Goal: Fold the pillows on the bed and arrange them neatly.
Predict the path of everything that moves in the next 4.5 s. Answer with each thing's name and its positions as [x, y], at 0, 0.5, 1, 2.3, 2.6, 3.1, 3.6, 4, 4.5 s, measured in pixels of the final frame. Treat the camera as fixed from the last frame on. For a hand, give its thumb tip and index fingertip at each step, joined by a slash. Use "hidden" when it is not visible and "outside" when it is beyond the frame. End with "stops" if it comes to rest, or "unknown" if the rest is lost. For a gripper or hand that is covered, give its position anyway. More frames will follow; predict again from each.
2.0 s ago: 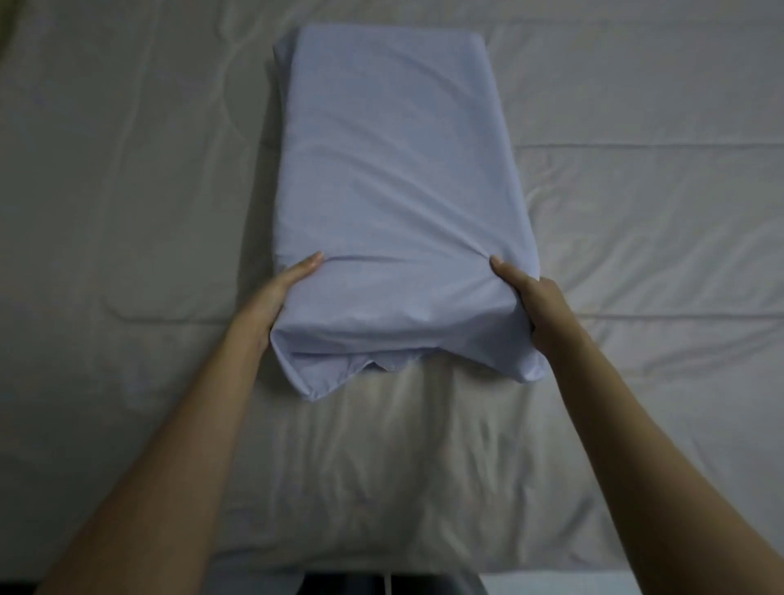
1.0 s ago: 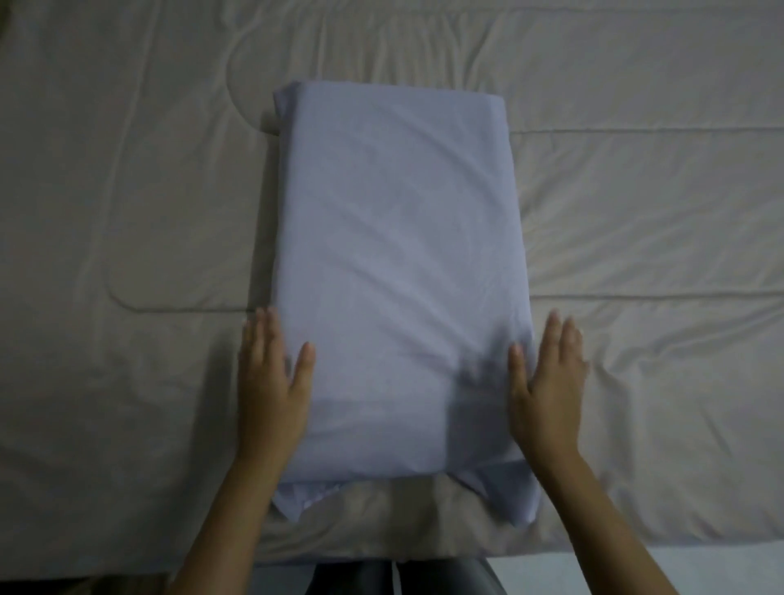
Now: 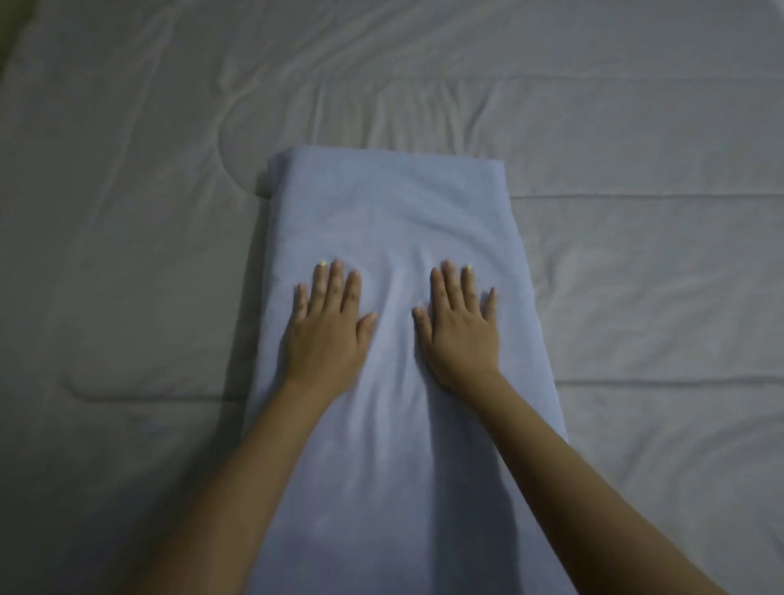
left hand: [368, 314]/[348, 281] [366, 199]/[355, 160] [367, 171]/[350, 134] [370, 333]/[351, 288] [353, 399]/[328, 344] [363, 411]/[348, 363] [379, 248]/[369, 205] [368, 213]/[361, 179] [350, 271]/[333, 235]
right hand: [420, 305]/[443, 269] [412, 193]/[437, 157] [438, 165]/[468, 138] [468, 320]/[503, 282] [492, 390]/[532, 349] [445, 421]/[458, 368] [446, 248]/[471, 206] [421, 214]/[442, 181] [434, 282]/[476, 239]

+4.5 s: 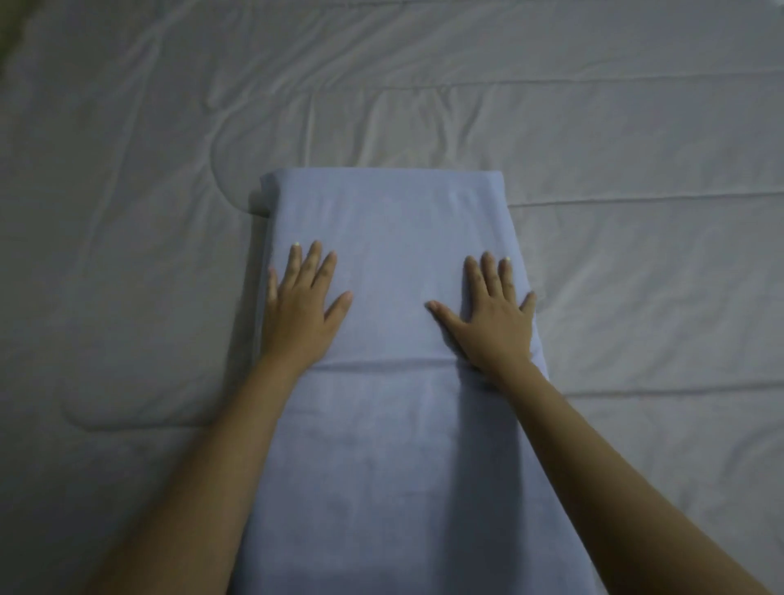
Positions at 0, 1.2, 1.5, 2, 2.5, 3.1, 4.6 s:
lavender pillow: [402, 374] [223, 442] outside outside outside hidden hidden
left hand: [348, 295]/[329, 257] [75, 429]/[118, 386] outside outside outside outside outside
right hand: [432, 303]/[473, 256] [314, 417]/[353, 386] [109, 420]/[145, 398] outside outside outside outside

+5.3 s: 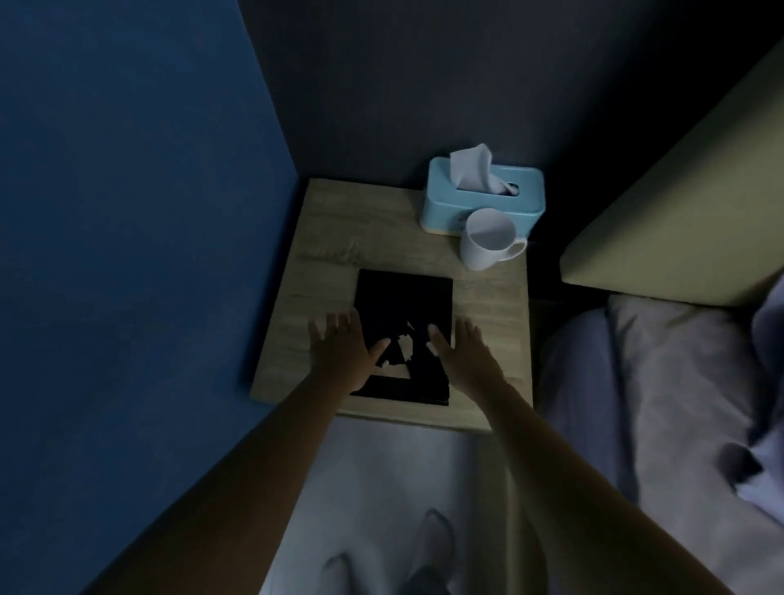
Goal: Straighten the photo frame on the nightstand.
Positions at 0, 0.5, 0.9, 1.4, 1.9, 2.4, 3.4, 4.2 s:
photo frame with black back: [403, 335] [404, 335] [398, 334] [405, 334] [406, 337] [407, 349] [459, 330] [411, 293]
left hand: [387, 336]/[353, 304] [399, 296]/[368, 292] [348, 268]/[361, 283] [370, 272]/[383, 286] [365, 277]/[381, 289] [352, 277]/[385, 294] [349, 285]/[384, 293] [358, 276]/[365, 280]
right hand: [426, 327]/[456, 316] [442, 296]/[431, 306] [466, 299]/[441, 300] [429, 329]/[435, 342] [449, 310]/[433, 349] [454, 331]/[473, 294] [484, 296]/[470, 312] [487, 277]/[452, 272]

